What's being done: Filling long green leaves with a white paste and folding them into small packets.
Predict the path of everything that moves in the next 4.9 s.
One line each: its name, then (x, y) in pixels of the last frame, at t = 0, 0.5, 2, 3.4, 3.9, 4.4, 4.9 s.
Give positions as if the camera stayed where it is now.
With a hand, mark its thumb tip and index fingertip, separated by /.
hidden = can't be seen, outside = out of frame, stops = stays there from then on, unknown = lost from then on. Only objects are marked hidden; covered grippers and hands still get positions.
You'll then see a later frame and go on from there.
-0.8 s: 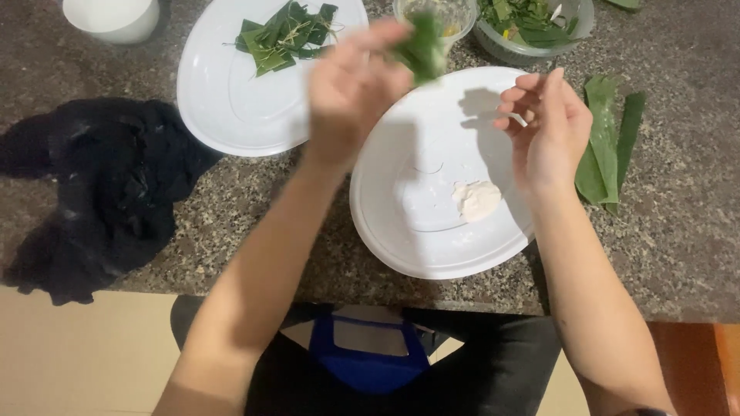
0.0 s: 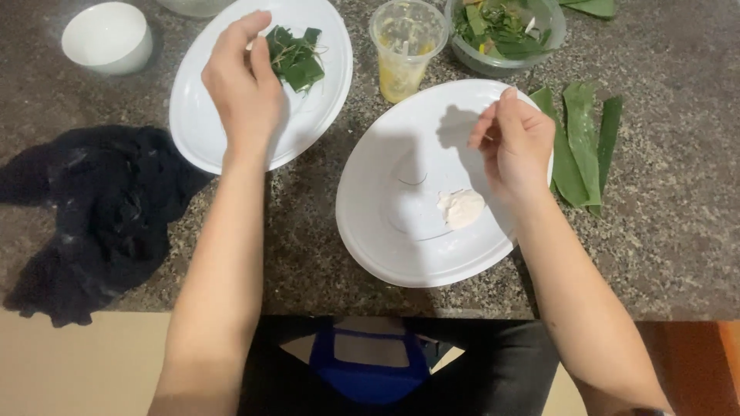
left hand: (257, 46)/(271, 21) (435, 141)/(445, 104) (404, 182)/(427, 176) (426, 145)/(436, 147) (449, 149)/(463, 125) (440, 148)/(445, 134) (419, 127)/(411, 136)
right hand: (507, 90)/(481, 115) (522, 98)/(432, 109) (481, 104)/(519, 65) (489, 103)/(484, 99) (460, 125)/(475, 95) (449, 144)/(456, 104) (462, 137)/(475, 70)

